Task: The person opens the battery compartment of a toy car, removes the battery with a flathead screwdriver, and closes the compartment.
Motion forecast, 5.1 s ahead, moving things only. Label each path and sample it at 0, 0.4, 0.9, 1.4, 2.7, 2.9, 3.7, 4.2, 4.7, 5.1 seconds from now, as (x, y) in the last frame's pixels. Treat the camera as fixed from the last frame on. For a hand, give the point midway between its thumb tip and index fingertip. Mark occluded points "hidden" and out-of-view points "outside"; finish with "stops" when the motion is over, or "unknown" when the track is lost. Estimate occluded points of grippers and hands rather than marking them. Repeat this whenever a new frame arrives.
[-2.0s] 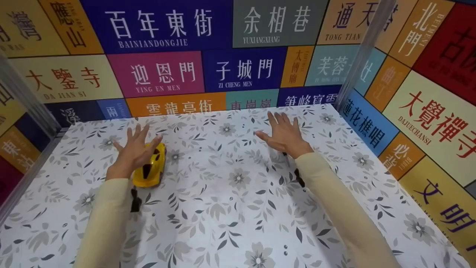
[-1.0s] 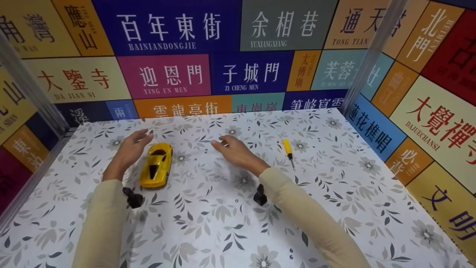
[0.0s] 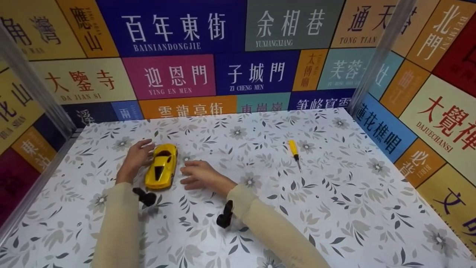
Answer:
yellow toy car: (161, 167) (161, 167) (162, 169) (165, 169) (193, 170) (197, 167) (215, 157) (227, 155) (236, 154) (238, 154)
left hand: (157, 138) (158, 142) (161, 146) (160, 146) (178, 152) (180, 150) (192, 145) (204, 144) (210, 147) (213, 147)
right hand: (187, 163) (181, 167) (176, 172) (179, 171) (221, 164) (226, 161) (248, 156) (262, 146) (272, 140) (272, 142)

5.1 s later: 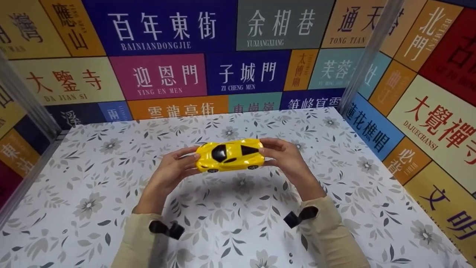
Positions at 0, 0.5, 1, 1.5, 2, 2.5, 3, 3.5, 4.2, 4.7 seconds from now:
yellow toy car: (230, 156) (228, 154) (230, 150) (231, 146) (232, 145) (234, 148) (234, 151) (227, 155) (229, 172) (230, 165)
black battery cover: hidden hidden hidden hidden hidden hidden (236, 152) (229, 157) (229, 173) (230, 166)
right hand: (264, 142) (261, 147) (261, 148) (265, 144) (266, 140) (267, 141) (268, 140) (260, 148) (247, 162) (248, 156)

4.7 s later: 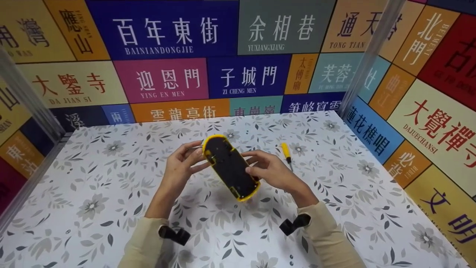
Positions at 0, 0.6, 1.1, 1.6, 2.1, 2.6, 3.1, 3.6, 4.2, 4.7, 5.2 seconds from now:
yellow toy car: (231, 167) (231, 158) (231, 158) (230, 161) (232, 164) (234, 167) (236, 172) (237, 180) (237, 184) stops
black battery cover: (231, 168) (232, 159) (232, 160) (231, 161) (233, 164) (235, 167) (236, 170) (236, 179) (237, 182) stops
left hand: (207, 142) (219, 146) (223, 151) (222, 153) (224, 155) (227, 159) (228, 163) (229, 170) (229, 174) stops
right hand: (248, 159) (249, 152) (248, 152) (248, 154) (248, 152) (247, 158) (247, 162) (248, 170) (248, 173) stops

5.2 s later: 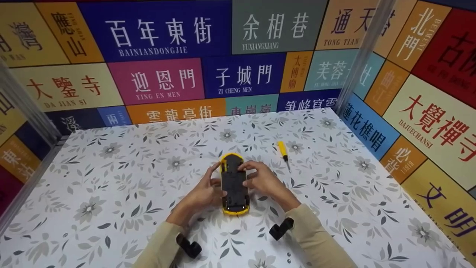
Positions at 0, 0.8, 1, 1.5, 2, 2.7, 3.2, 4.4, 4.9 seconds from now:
black battery cover: (234, 182) (235, 181) (235, 181) (236, 171) (247, 162) (257, 154) (260, 152) (261, 157) (261, 157)
right hand: (246, 173) (246, 169) (246, 168) (248, 159) (260, 150) (271, 142) (275, 145) (285, 140) (287, 142)

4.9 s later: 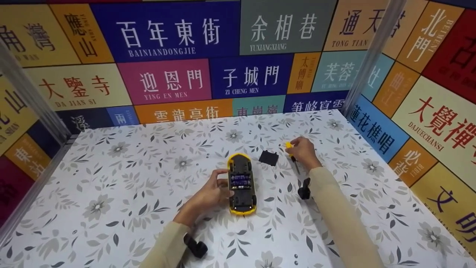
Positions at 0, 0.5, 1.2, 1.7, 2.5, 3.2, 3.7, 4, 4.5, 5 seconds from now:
yellow-handled screwdriver: (292, 153) (291, 153) (291, 150) (284, 142) (274, 138) (271, 146) (267, 150) (267, 151) (268, 153) (265, 156)
right hand: (293, 144) (296, 146) (296, 143) (287, 134) (277, 130) (272, 143) (270, 147) (269, 149) (270, 151) (269, 156)

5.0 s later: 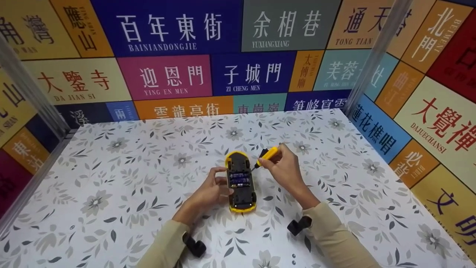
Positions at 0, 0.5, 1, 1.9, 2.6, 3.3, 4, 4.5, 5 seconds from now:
right hand: (269, 155) (264, 160) (276, 153) (276, 151) (273, 154) (267, 158) (275, 154) (277, 158) (279, 155)

